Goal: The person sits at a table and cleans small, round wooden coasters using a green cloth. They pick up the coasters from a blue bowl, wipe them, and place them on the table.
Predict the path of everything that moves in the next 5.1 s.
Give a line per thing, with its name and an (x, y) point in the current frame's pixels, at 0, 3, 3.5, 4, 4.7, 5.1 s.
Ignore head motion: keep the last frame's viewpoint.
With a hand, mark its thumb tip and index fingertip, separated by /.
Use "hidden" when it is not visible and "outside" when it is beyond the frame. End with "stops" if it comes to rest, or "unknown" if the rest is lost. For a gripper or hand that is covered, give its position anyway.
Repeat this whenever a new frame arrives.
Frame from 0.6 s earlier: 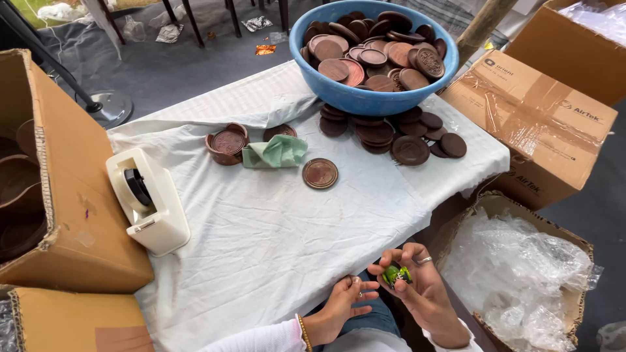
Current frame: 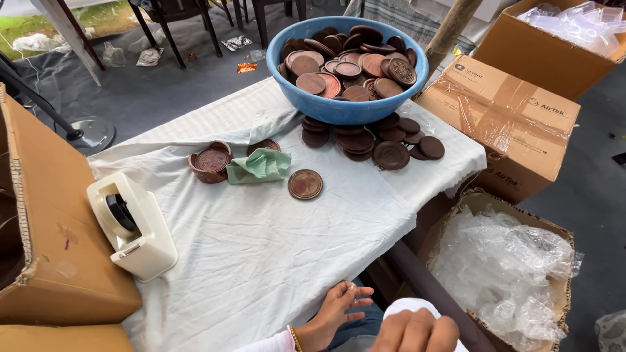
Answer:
floral carved wooden coaster: (402, 71) (402, 71) (397, 60) (350, 93) (269, 148) (210, 139)
left hand: (354, 285)/(358, 293) (360, 87)/(354, 71) (398, 90)/(402, 74) (318, 55)/(321, 52) (255, 158)/(262, 142) (179, 166)/(165, 163)

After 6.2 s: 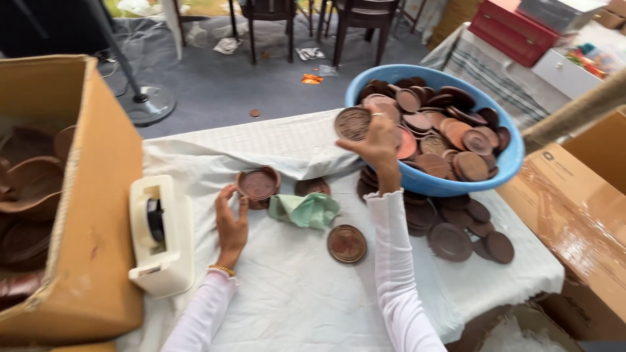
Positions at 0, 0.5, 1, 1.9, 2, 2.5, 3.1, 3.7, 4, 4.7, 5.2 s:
floral carved wooden coaster: (353, 123) (453, 152) (458, 140) stops
plain brown wooden coaster: hidden hidden hidden (389, 85) (355, 101) (267, 176) (279, 180) hidden hidden hidden hidden
small dark wooden coaster: hidden hidden hidden hidden hidden hidden hidden hidden hidden (424, 86) (439, 77)
left hand: (244, 197)/(232, 186) (246, 198)/(236, 188) (279, 215)/(273, 198) (285, 212)/(279, 202) (282, 212)/(277, 203) (286, 210)/(272, 220) (282, 210)/(265, 192) (275, 210)/(268, 198) (278, 211)/(273, 203) stops
right hand: (336, 147)/(362, 109) (450, 136)/(490, 131) (539, 60)/(541, 51) (396, 81)/(396, 68) (365, 95)/(363, 83) (271, 165)/(272, 160) (293, 164)/(296, 148) (470, 104)/(492, 96) (436, 92)/(443, 80) (436, 86)/(438, 76) (449, 77)/(449, 75)

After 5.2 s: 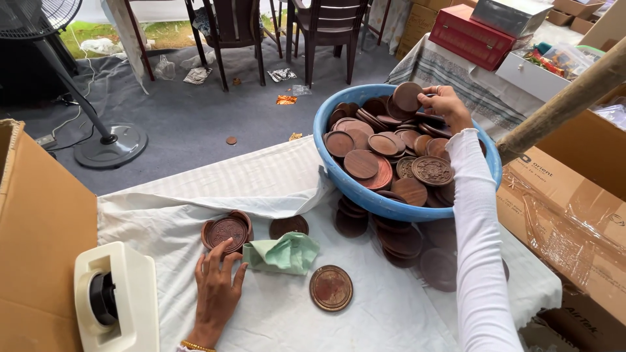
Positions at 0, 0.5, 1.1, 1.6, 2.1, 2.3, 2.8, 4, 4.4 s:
bunch of wooden coasters: hidden hidden hidden hidden (428, 145) (425, 143) (412, 121) hidden hidden
right hand: (416, 96)/(417, 94) (427, 125)/(434, 109) (414, 137)/(427, 121) (429, 101)/(439, 96) (427, 136)/(435, 129) (432, 154)/(445, 133) (409, 120)/(412, 112) (386, 134)/(394, 113) (417, 133)/(414, 124)

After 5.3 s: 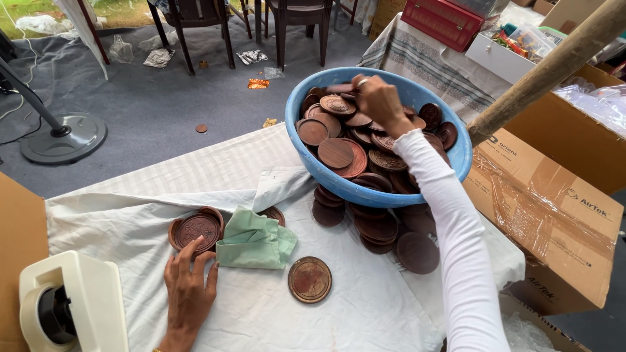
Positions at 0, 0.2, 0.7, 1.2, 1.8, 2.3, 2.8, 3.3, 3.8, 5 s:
reddish carved wooden coaster: (339, 89) (339, 92) (340, 98) (251, 156) (197, 232) (192, 231) (192, 231) (192, 231) (192, 231) hidden
reddish carved wooden coaster: hidden hidden hidden hidden hidden hidden hidden (422, 149) (278, 175) (191, 224)
thin brown wooden coaster: hidden hidden hidden hidden hidden hidden hidden (431, 137) (301, 158) (238, 188)
left hand: (218, 266)/(213, 255) (218, 265)/(213, 254) (221, 263)/(216, 254) (204, 260)/(198, 260) (163, 254)/(165, 253) (160, 255)/(164, 255) (156, 256)/(160, 257) (159, 254)/(161, 255) (186, 251)/(183, 250) (214, 254)/(194, 231)
right hand: (355, 88)/(357, 83) (338, 110)/(344, 99) (347, 106)/(354, 98) (273, 158)/(268, 155) (224, 247)/(209, 240) (362, 133)/(369, 128) (422, 163)/(419, 137) (422, 153)/(422, 132) (292, 179)/(287, 164) (230, 201)/(224, 193)

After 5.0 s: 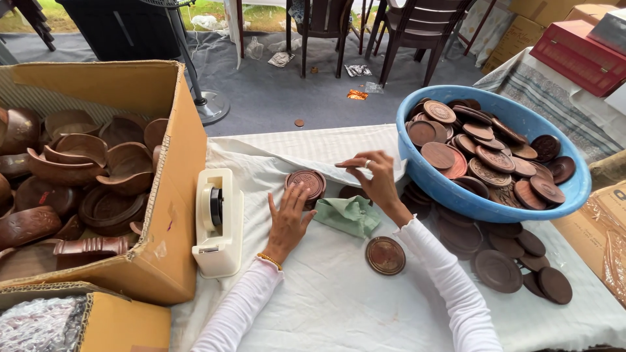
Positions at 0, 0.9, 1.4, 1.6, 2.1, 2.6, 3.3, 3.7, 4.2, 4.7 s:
thin brown wooden coaster: (352, 163) (433, 115) (464, 132) stops
dark ringed wooden coaster: hidden hidden (541, 143) (541, 143) (541, 143) (538, 138) (551, 90) (518, 154) stops
left hand: (315, 212)/(307, 189) (308, 206)/(296, 188) (310, 207)/(298, 191) (309, 208)/(297, 192) (311, 211)/(299, 196) stops
right hand: (347, 169)/(345, 162) (435, 127)/(439, 122) (528, 180)/(544, 173) (520, 178)/(521, 171) (553, 153)/(564, 135) (526, 153)/(541, 146) (544, 111)/(559, 103) (516, 125)/(538, 113) (521, 167)/(532, 154) (500, 155)/(500, 143)

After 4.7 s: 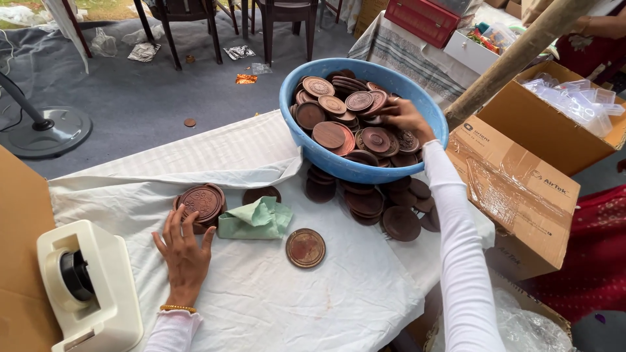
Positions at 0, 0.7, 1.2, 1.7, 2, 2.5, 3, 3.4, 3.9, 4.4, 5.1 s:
dark ringed wooden coaster: (376, 139) (376, 139) (376, 139) (376, 139) (376, 139) (370, 132) (368, 93) stops
right hand: (381, 118)/(379, 106) (359, 100)/(349, 90) (360, 125)/(367, 104) (391, 90)/(394, 92) (394, 84)/(406, 80) (393, 168)/(366, 126) (394, 107)/(395, 104) (399, 166)/(380, 128) (406, 130)/(400, 124) (398, 109)/(412, 101) (388, 118)/(403, 113)

